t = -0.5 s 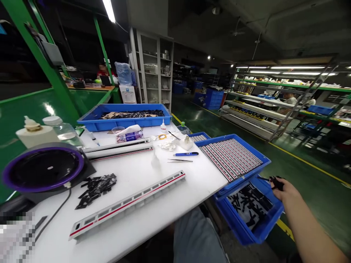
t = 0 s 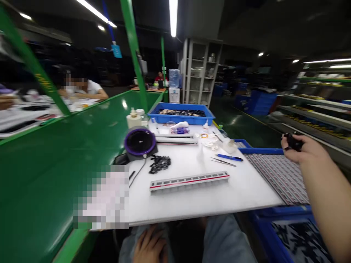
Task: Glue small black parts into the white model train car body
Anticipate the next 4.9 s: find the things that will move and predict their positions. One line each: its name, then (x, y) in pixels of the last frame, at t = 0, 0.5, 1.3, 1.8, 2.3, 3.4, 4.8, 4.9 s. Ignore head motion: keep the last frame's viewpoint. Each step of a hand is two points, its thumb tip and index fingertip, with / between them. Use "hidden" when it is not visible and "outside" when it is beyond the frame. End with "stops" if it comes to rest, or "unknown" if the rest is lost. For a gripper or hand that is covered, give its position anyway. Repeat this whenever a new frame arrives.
handful of black plastic strips: (292, 142) (209, 119) (180, 143) (180, 153) (179, 155) (170, 152) stops
left hand: (159, 253)/(167, 245) outside/(167, 256) outside/(166, 254) outside/(167, 255) outside/(167, 255) outside (99, 198)/(97, 185) (99, 198)/(97, 185)
right hand: (291, 138)/(295, 133) (210, 114)/(212, 110) (180, 136)/(182, 135) (183, 144)/(183, 145) (182, 144)/(182, 145) (169, 164)/(169, 154) (175, 171)/(175, 174) (175, 171)/(175, 175)

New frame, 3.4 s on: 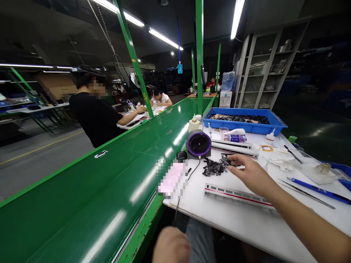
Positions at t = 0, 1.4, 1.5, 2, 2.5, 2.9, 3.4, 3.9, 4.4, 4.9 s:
left hand: (183, 242)/(190, 243) (170, 177)/(169, 167) (170, 177)/(169, 167) (170, 176)/(169, 167) (171, 176)/(169, 168) (171, 175)/(170, 168) (166, 177)/(170, 170) (169, 177)/(170, 169) stops
right hand: (227, 168)/(228, 159) (233, 177)/(231, 180) (232, 177)/(231, 180) (232, 178)/(230, 182) (231, 179)/(229, 183) (230, 179)/(229, 184) stops

